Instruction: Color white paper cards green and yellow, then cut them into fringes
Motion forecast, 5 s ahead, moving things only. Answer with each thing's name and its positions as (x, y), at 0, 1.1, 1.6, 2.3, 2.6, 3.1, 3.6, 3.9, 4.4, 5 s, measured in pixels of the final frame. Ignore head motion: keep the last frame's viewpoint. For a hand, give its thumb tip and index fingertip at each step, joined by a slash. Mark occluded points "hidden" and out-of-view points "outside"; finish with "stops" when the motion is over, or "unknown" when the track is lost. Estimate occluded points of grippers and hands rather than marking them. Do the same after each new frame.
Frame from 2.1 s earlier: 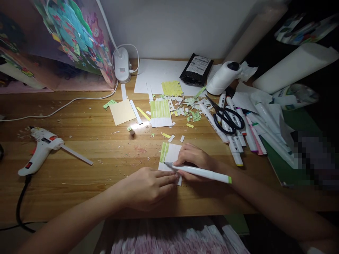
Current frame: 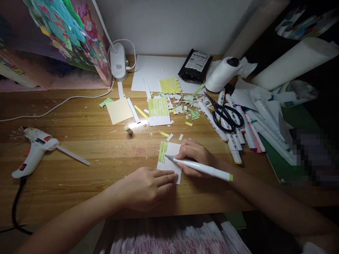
white marker with lime-green ends: (200, 167) (199, 171) (199, 173) (198, 171) (198, 171) (199, 171) (202, 149) (202, 149) (198, 168) (197, 191)
white marker cap with green tip: (129, 131) (129, 131) (129, 131) (129, 131) (129, 131) (129, 131) (129, 131) (126, 129) (149, 144) (160, 173)
white marker cap with green tip: (225, 176) (225, 177) (225, 179) (223, 180) (224, 179) (224, 178) (225, 162) (230, 157) (225, 183) (228, 207)
left hand: (167, 193)/(175, 187) (167, 195)/(176, 190) (171, 202)/(175, 190) (170, 198)/(174, 190) (170, 198)/(176, 191) (170, 196)/(174, 190) (170, 196)/(175, 188) (131, 132)/(125, 120) (154, 147)/(157, 149) (163, 181)/(165, 174)
right hand: (179, 164)/(178, 162) (178, 165)/(178, 164) (178, 168)/(177, 167) (177, 167)/(176, 164) (177, 168)/(177, 166) (178, 169)/(178, 166) (183, 147)/(182, 137) (191, 147)/(186, 144) (188, 166)/(180, 166) (188, 206)/(178, 197)

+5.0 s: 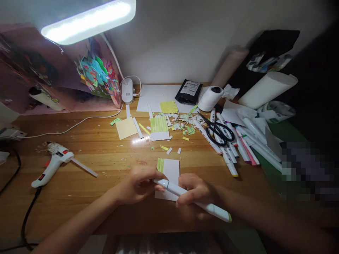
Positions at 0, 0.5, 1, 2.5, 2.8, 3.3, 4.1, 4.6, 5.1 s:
white marker with lime-green ends: (194, 200) (176, 159) (215, 210) (192, 174) (192, 171) (191, 167) (190, 167) (191, 172) (192, 182)
white marker cap with green tip: (161, 183) (181, 138) (242, 202) (214, 180) (212, 177) (212, 171) (210, 170) (211, 175) (214, 185)
white marker cap with green tip: (224, 215) (172, 182) (181, 218) hidden hidden hidden hidden hidden hidden
left hand: (163, 189)/(166, 184) (164, 166)/(170, 160) (184, 234)/(186, 223) (182, 222)/(175, 207) stops
right hand: (186, 214)/(178, 208) (180, 172)/(172, 156) (185, 222)/(175, 211) (173, 171)/(172, 170) (172, 167)/(172, 164) (172, 165)/(171, 162) (171, 167)/(172, 165) (172, 172)/(172, 170) (173, 180)/(172, 181)

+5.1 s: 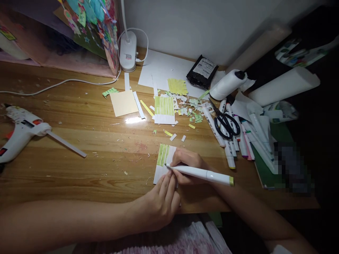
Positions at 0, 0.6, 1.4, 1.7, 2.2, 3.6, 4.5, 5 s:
white marker with lime-green ends: (198, 173) (199, 176) (202, 177) (202, 164) (200, 169) (204, 170) (187, 195) (188, 186)
white marker cap with green tip: (225, 179) (226, 184) (231, 185) (232, 174) (227, 177) (235, 181) (213, 221) (213, 203)
white paper card with partial green stripes: (166, 164) (166, 165) (166, 165) (167, 165) (166, 165) (166, 165) (158, 174) (159, 173)
left hand: (178, 205)/(174, 191) (178, 204)/(174, 191) (178, 205)/(174, 190) (179, 205)/(174, 191) (179, 205)/(174, 191) (179, 205)/(173, 191) (174, 209)/(174, 196) (176, 211)/(173, 201)
right hand: (176, 168)/(176, 170) (174, 171)/(175, 173) (176, 170)/(177, 173) (178, 157)/(175, 152) (176, 164)/(175, 164) (177, 164)/(176, 164) (166, 176)/(165, 176) (165, 172)/(166, 172)

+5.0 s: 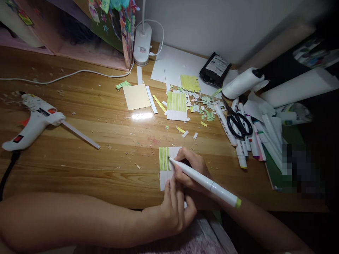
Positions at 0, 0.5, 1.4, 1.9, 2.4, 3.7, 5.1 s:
white marker with lime-green ends: (203, 181) (205, 182) (208, 179) (213, 180) (207, 168) (204, 165) (202, 178)
white marker cap with green tip: (232, 200) (235, 200) (241, 190) (249, 192) (237, 184) (233, 178) (227, 200)
right hand: (178, 167)/(180, 167) (179, 167)/(182, 166) (179, 170)/(184, 171) (180, 171)/(184, 171) (177, 155)/(180, 151) (178, 157)/(180, 154) (178, 160)/(180, 160)

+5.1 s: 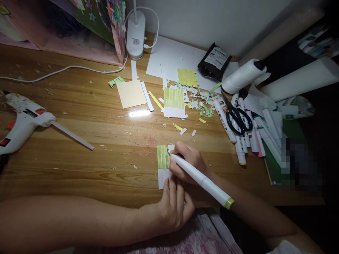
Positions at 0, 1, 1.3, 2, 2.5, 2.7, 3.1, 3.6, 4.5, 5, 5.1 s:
white marker with lime-green ends: (199, 177) (207, 173) (208, 176) (211, 178) (210, 174) (209, 175) (210, 174) (206, 172) (210, 176) (219, 159) (223, 149)
white marker cap with green tip: (225, 200) (239, 189) (239, 192) (243, 193) (243, 186) (241, 190) (242, 189) (234, 190) (243, 193) (253, 175) (252, 165)
white paper card with partial green stripes: (168, 167) (171, 159) (171, 159) (172, 160) (172, 159) (171, 159) (172, 160) (172, 159) (171, 160) (172, 161) (171, 163)
left hand: (188, 203)/(184, 193) (185, 197)/(182, 186) (184, 197)/(182, 189) (185, 197)/(182, 188) (185, 197)/(183, 187) (185, 197)/(183, 188) (185, 198)/(182, 188) (186, 197)/(182, 187) (186, 198)/(183, 188) (185, 200)/(181, 188) (185, 204)/(181, 188)
right hand: (175, 159)/(177, 159) (179, 163)/(181, 162) (180, 164)/(182, 163) (180, 166)/(184, 166) (179, 166)/(183, 165) (180, 164)/(183, 164) (179, 163)/(182, 163) (179, 158)/(180, 156) (180, 166)/(184, 165) (187, 149)/(187, 142) (192, 139)/(191, 131)

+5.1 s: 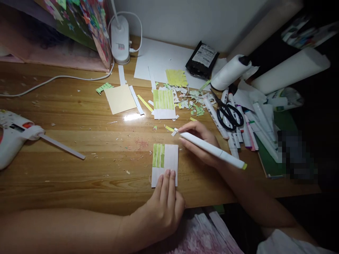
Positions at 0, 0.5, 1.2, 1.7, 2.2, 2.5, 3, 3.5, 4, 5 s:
white marker with lime-green ends: (211, 149) (200, 164) (197, 158) (199, 156) (199, 156) (199, 155) (200, 154) (201, 153) (200, 156) (200, 161)
white marker cap with green tip: (238, 163) (228, 173) (223, 168) (225, 163) (225, 162) (226, 161) (226, 161) (227, 157) (227, 160) (227, 167)
right hand: (181, 141)/(180, 133) (173, 159)/(177, 156) (171, 150)/(175, 151) (171, 150)/(177, 151) (170, 151)/(176, 152) (172, 148)/(177, 150) (172, 148)/(178, 150) (172, 148)/(178, 150) (171, 152)/(178, 154) (172, 156)/(177, 155)

